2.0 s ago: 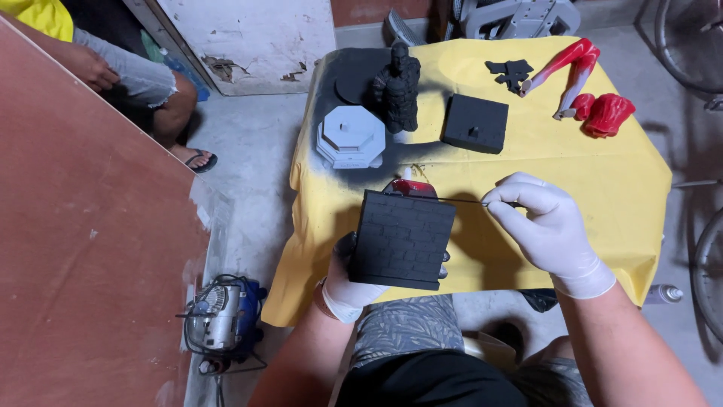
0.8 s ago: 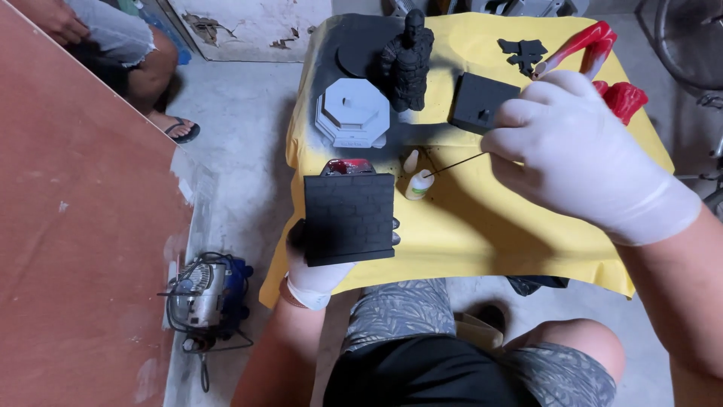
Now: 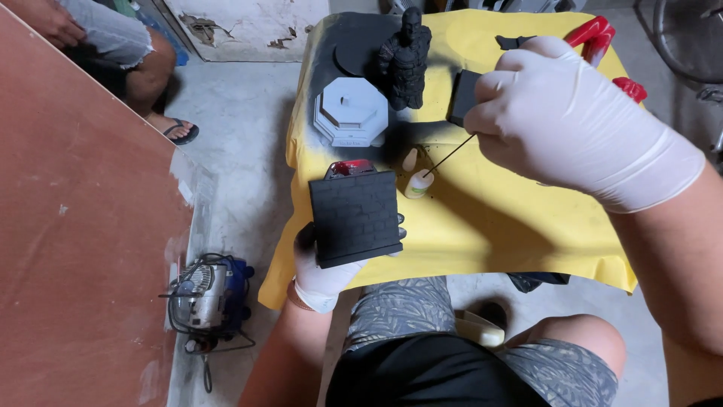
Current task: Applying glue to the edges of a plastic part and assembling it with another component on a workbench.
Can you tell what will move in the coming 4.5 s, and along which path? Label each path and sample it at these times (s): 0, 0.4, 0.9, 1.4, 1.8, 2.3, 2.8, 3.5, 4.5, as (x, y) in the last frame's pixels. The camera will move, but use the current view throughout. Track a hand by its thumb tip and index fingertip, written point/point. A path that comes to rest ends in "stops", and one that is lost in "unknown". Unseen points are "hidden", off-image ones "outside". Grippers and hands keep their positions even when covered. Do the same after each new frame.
black brick-patterned model base with red top: (355, 216) (361, 215) (380, 228) (389, 225) (391, 226) (398, 230) (399, 231) (401, 232) (351, 230)
thin metal applicator rod: (450, 155) (464, 147) (454, 147) (462, 169) (465, 183) (459, 187) (448, 181) (453, 186) (466, 170)
left hand: (320, 220)/(373, 187) (331, 217)/(376, 178) (326, 221)/(383, 186) (321, 218)/(368, 185) (319, 219)/(359, 191) (347, 233)/(407, 183) (350, 238)/(417, 189) (341, 225)/(406, 192) (311, 235)/(366, 195)
right hand: (490, 119)/(509, 137) (510, 117)/(509, 122) (524, 119)/(527, 127) (515, 168)/(512, 171) (512, 178)/(509, 183) (504, 186)/(501, 192) (500, 188)/(498, 194) (502, 188)/(500, 193) (526, 164)/(525, 169)

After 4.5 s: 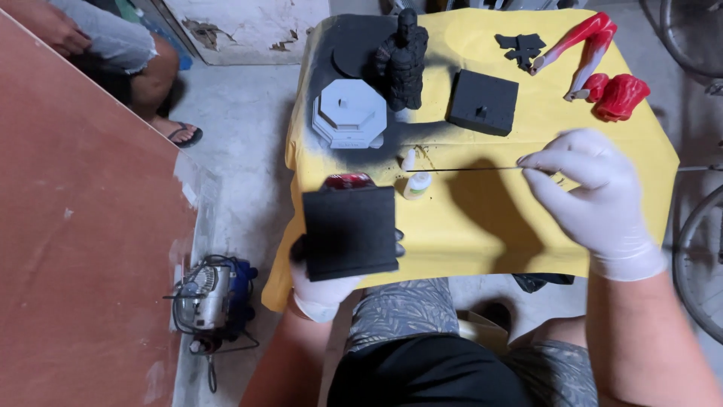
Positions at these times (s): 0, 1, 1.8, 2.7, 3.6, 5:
black brick-patterned model base with red top: (350, 230) (346, 216) (361, 220) (393, 240) (395, 249) (394, 250)
thin metal applicator rod: (465, 170) (431, 168) (459, 151) (468, 172) (458, 182) (469, 196)
left hand: (310, 235)/(366, 195) (317, 221)/(359, 197) (326, 227)/(344, 205) (360, 227)/(374, 221) (365, 230)/(379, 233) (351, 241)/(379, 225)
right hand: (527, 163)/(525, 168) (459, 134)/(480, 161) (506, 111)/(525, 133) (531, 146)/(531, 152) (517, 160)/(512, 167) (527, 173)/(522, 177)

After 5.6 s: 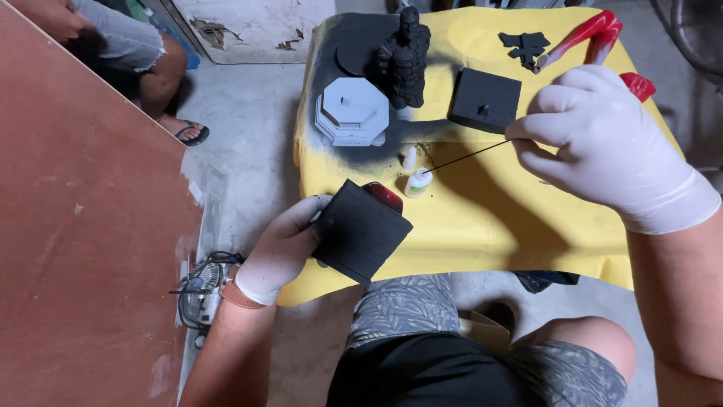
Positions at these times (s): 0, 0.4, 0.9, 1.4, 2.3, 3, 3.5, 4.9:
black brick-patterned model base with red top: (363, 230) (363, 229) (364, 228) (365, 223) (375, 238) (381, 244) (382, 242) (389, 214)
thin metal applicator rod: (465, 156) (428, 173) (434, 158) (453, 147) (460, 169) (463, 172) (477, 196) (465, 195)
left hand: (332, 214)/(344, 220) (333, 215)/(349, 211) (330, 215)/(347, 209) (330, 212)/(351, 203) (345, 214)/(360, 208) (350, 222)/(368, 213) (352, 222)/(371, 214) (350, 211)/(362, 187)
right hand: (515, 128)/(515, 136) (449, 138)/(461, 161) (465, 126)/(482, 143) (498, 111)/(505, 120) (524, 135)/(519, 141) (521, 145)/(516, 149) (531, 163)/(524, 165) (511, 208)/(504, 211)

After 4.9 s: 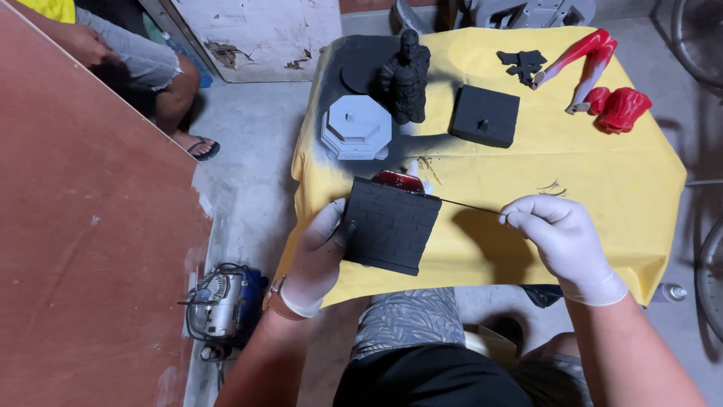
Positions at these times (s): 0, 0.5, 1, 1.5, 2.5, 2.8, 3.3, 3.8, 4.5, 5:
black brick-patterned model base with red top: (391, 223) (392, 226) (354, 212) (348, 197) (357, 201) (359, 200) (367, 205) (372, 204) (367, 207) (366, 210)
thin metal applicator rod: (465, 205) (463, 201) (474, 175) (461, 172) (446, 172) (454, 169) (485, 154) (460, 179) (439, 188) (440, 188)
left hand: (353, 220)/(365, 197) (354, 220)/(366, 199) (322, 217)/(323, 195) (322, 213)/(322, 191) (331, 220)/(331, 198) (330, 223)/(331, 198) (340, 229)/(341, 204) (353, 234)/(349, 209) (350, 236)/(341, 214) (352, 234)/(342, 217)
right hand: (511, 218)/(504, 220) (515, 216)/(506, 224) (529, 194)/(527, 194) (512, 146)/(524, 168) (482, 139)/(501, 159) (492, 138)/(495, 148) (554, 137)/(545, 144) (523, 181)/(518, 183) (485, 199)/(482, 196) (483, 207)/(477, 214)

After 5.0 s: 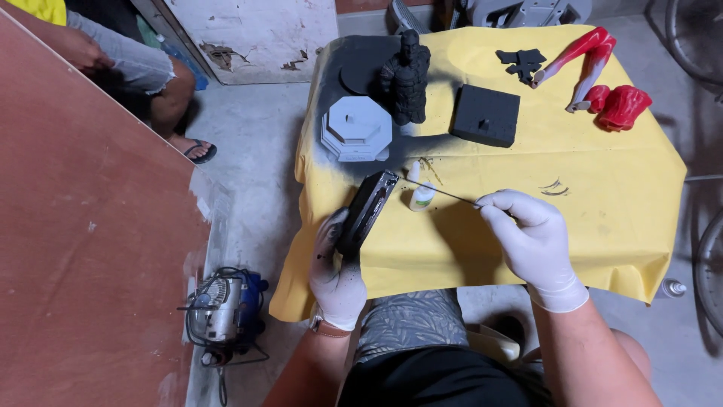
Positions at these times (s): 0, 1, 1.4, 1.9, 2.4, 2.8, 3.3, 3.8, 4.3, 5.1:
black brick-patterned model base with red top: (367, 214) (370, 212) (372, 217) (357, 204) (354, 203) (353, 202) (359, 193) (362, 193) (369, 190) (366, 185)
thin metal applicator rod: (441, 191) (437, 197) (436, 204) (467, 180) (455, 182) (427, 188) (441, 173) (454, 167) (460, 189) (420, 207)
left hand: (353, 238)/(343, 221) (357, 241)/(346, 225) (357, 241)/(347, 223) (344, 236)/(337, 207) (339, 236)/(333, 208) (339, 235)/(332, 210) (343, 231)/(334, 205) (348, 228)/(342, 201) (362, 227)/(349, 205) (366, 224)/(352, 199)
right hand: (484, 210)/(478, 216) (472, 210)/(472, 211) (475, 211)/(473, 214) (526, 172)/(524, 179) (512, 151)/(509, 170) (457, 157)/(464, 181) (481, 138)/(484, 151) (509, 125)/(506, 143) (529, 178)/(531, 181) (473, 208)/(469, 211)

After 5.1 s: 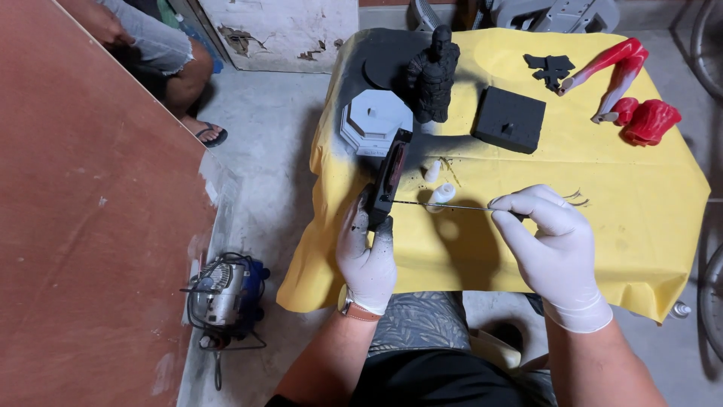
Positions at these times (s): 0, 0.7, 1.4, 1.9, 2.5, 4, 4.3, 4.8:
black brick-patterned model base with red top: (389, 179) (390, 180) (391, 179) (391, 178) (394, 182) (398, 207) (392, 208) (399, 204)
thin metal applicator rod: (443, 206) (440, 209) (445, 210) (443, 210) (449, 204) (464, 174) (470, 171) (464, 171)
left hand: (384, 218)/(372, 192) (386, 215)/(376, 197) (386, 213)/(376, 196) (386, 213)/(377, 196) (386, 218)/(377, 196) (362, 224)/(372, 202) (357, 224)/(362, 205) (365, 218)/(376, 197)
right hand: (498, 211)/(494, 213) (489, 214)/(488, 215) (496, 217)/(495, 217) (493, 216)/(492, 216) (506, 207)/(505, 207) (493, 169)/(488, 171) (509, 158)/(505, 160) (488, 165)/(487, 167)

